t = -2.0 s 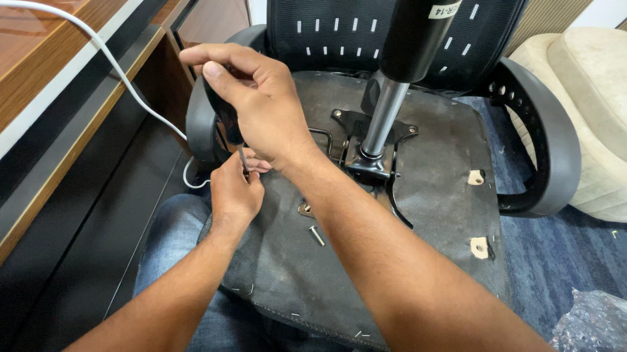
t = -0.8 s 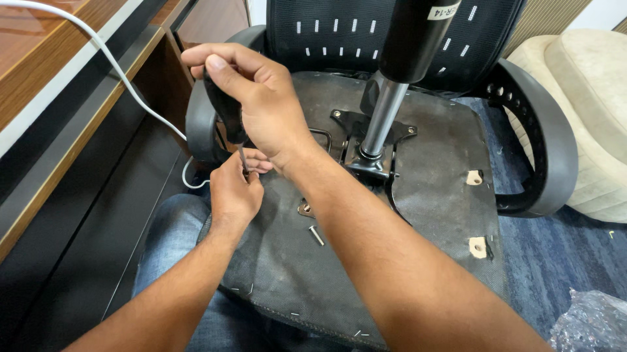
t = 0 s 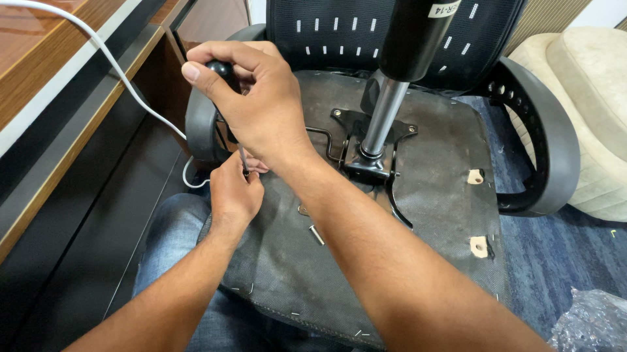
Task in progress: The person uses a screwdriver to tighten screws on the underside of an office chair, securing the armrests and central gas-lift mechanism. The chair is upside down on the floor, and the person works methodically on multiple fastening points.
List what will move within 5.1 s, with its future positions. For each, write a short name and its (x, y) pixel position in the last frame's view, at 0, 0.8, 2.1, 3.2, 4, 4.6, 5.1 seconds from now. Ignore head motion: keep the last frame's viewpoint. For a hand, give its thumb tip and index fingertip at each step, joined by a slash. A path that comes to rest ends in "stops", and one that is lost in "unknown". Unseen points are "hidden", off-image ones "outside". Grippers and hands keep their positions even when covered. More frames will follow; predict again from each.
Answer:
right hand: (188, 72)/(193, 57) (190, 72)/(173, 69) (206, 54)/(197, 46) (192, 59)/(174, 52) (180, 96)/(186, 77) (180, 75)/(189, 65) (196, 50)/(186, 41)

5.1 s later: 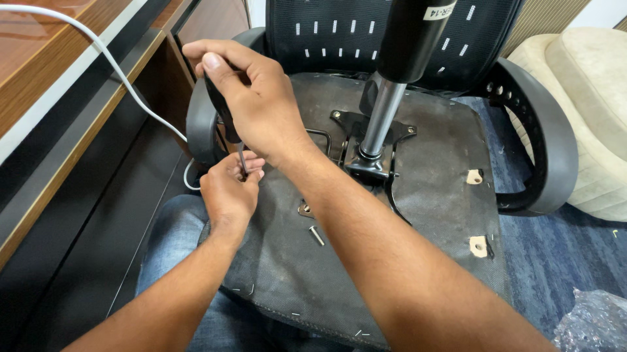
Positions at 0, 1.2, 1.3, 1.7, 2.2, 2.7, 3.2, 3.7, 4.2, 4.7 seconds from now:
black-handled screwdriver: (223, 110) (223, 103) (223, 103) (218, 106) (222, 98) (222, 93) (229, 99) (226, 107) stops
right hand: (195, 54)/(185, 46) (204, 78)/(192, 45) (204, 71)/(188, 39) (193, 91)/(184, 63) (183, 84)/(183, 58) (184, 80)/(187, 54) (205, 70)/(197, 45) (210, 66)/(190, 37) (205, 70)/(195, 43) (201, 69)/(190, 40)

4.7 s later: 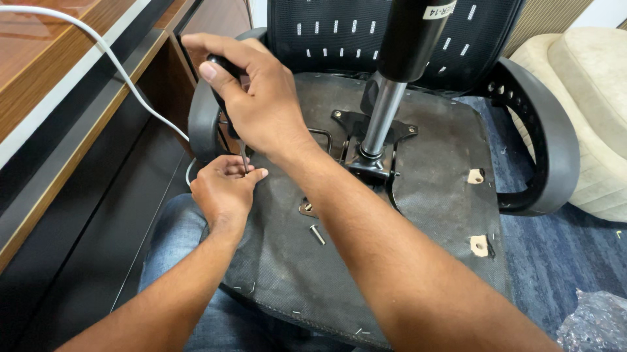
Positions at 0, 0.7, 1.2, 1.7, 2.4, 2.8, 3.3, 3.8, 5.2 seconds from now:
black-handled screwdriver: (227, 108) (228, 106) (224, 109) (226, 110) (223, 108) (233, 101) (286, 111) (397, 141) (464, 160)
silver screw: (247, 174) (247, 176) (249, 174) (246, 175) (247, 174) (248, 172) (281, 196) (343, 217) (402, 257)
left hand: (263, 171)/(249, 166) (251, 173)/(252, 164) (253, 174)/(251, 160) (255, 170)/(253, 158) (253, 172)/(251, 159) (259, 167)/(251, 157) (287, 174)/(276, 169) (333, 195)/(325, 186) (372, 200)/(381, 184)
right hand: (202, 69)/(191, 39) (209, 61)/(193, 41) (203, 59)/(182, 51) (202, 65)/(187, 51) (200, 55)/(181, 42) (195, 80)/(194, 50) (265, 69)/(270, 43) (417, 82)/(424, 65) (495, 99)/(502, 90)

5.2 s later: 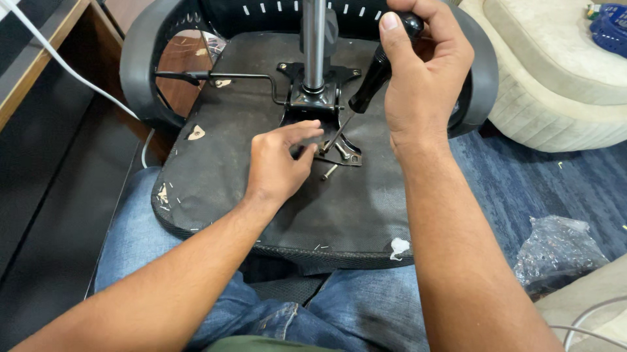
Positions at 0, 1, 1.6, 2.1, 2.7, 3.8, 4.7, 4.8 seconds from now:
black-handled screwdriver: (372, 80) (307, 58) (321, 57) (333, 40) (312, 40) (308, 79) (301, 84) (301, 84)
black office chair with upturned seat: (313, 117) (314, 127) (318, 106) (316, 88) (321, 91) (320, 80) stops
left hand: (314, 144)/(320, 128) (175, 115)/(184, 85) (216, 144)/(202, 99) (246, 141)/(244, 116) (268, 121)/(288, 122) (269, 138)/(281, 137) stops
right hand: (385, 19)/(389, 9) (305, 14)/(318, 5) (328, 5)/outside outside outside (289, 47)/(331, 30) (280, 56)/(318, 33) (281, 55)/(319, 34)

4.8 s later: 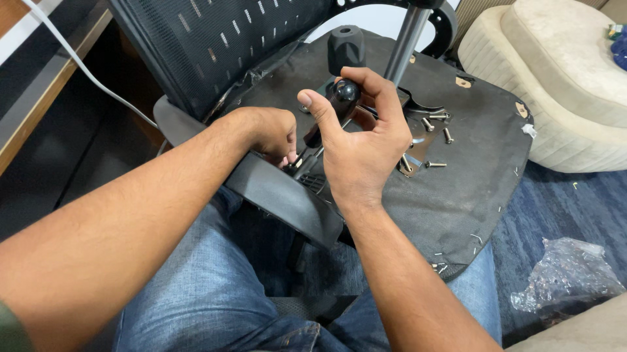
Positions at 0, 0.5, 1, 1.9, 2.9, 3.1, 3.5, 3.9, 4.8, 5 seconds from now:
black-handled screwdriver: (325, 121) (317, 123) (318, 126) (311, 132) (309, 128) (311, 133) (313, 132) stops
left hand: (279, 164)/(286, 163) (281, 166)/(290, 161) (288, 174)/(300, 168) (293, 177)/(302, 171) (296, 180)/(302, 173) (296, 179)/(302, 172) (293, 179)/(298, 171) (294, 178)/(298, 171) (298, 178)/(304, 172) (293, 178)/(298, 175)
right hand: (305, 95)/(343, 74) (308, 106)/(323, 75) (304, 92)/(321, 72) (304, 95)/(310, 73) (323, 96)/(307, 91) (301, 94)/(310, 86) (317, 84)/(312, 80) (325, 80)/(308, 78) (308, 86)/(308, 83) (327, 81)/(308, 82)

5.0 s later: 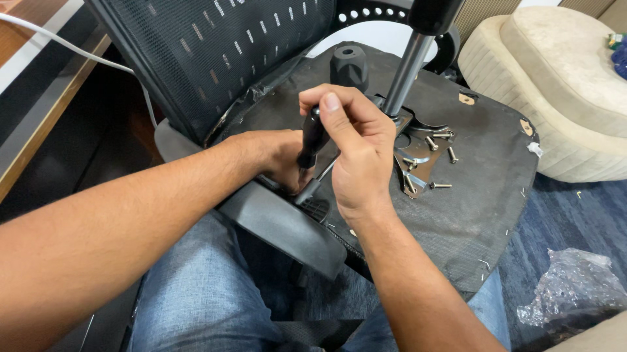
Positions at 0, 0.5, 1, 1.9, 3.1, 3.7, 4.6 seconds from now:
black-handled screwdriver: (311, 145) (309, 144) (305, 145) (300, 152) (297, 144) (298, 145) (299, 149)
left hand: (291, 190)/(296, 187) (290, 191)/(296, 187) (290, 191)/(299, 188) (287, 194)/(301, 188) (292, 189)/(310, 174) (298, 187)/(311, 174) (295, 188)/(306, 179)
right hand: (325, 98)/(306, 99) (320, 100)/(303, 95) (311, 105)/(298, 93) (288, 119)/(289, 109) (303, 106)/(285, 107) (302, 107)/(284, 100) (290, 114)/(288, 95)

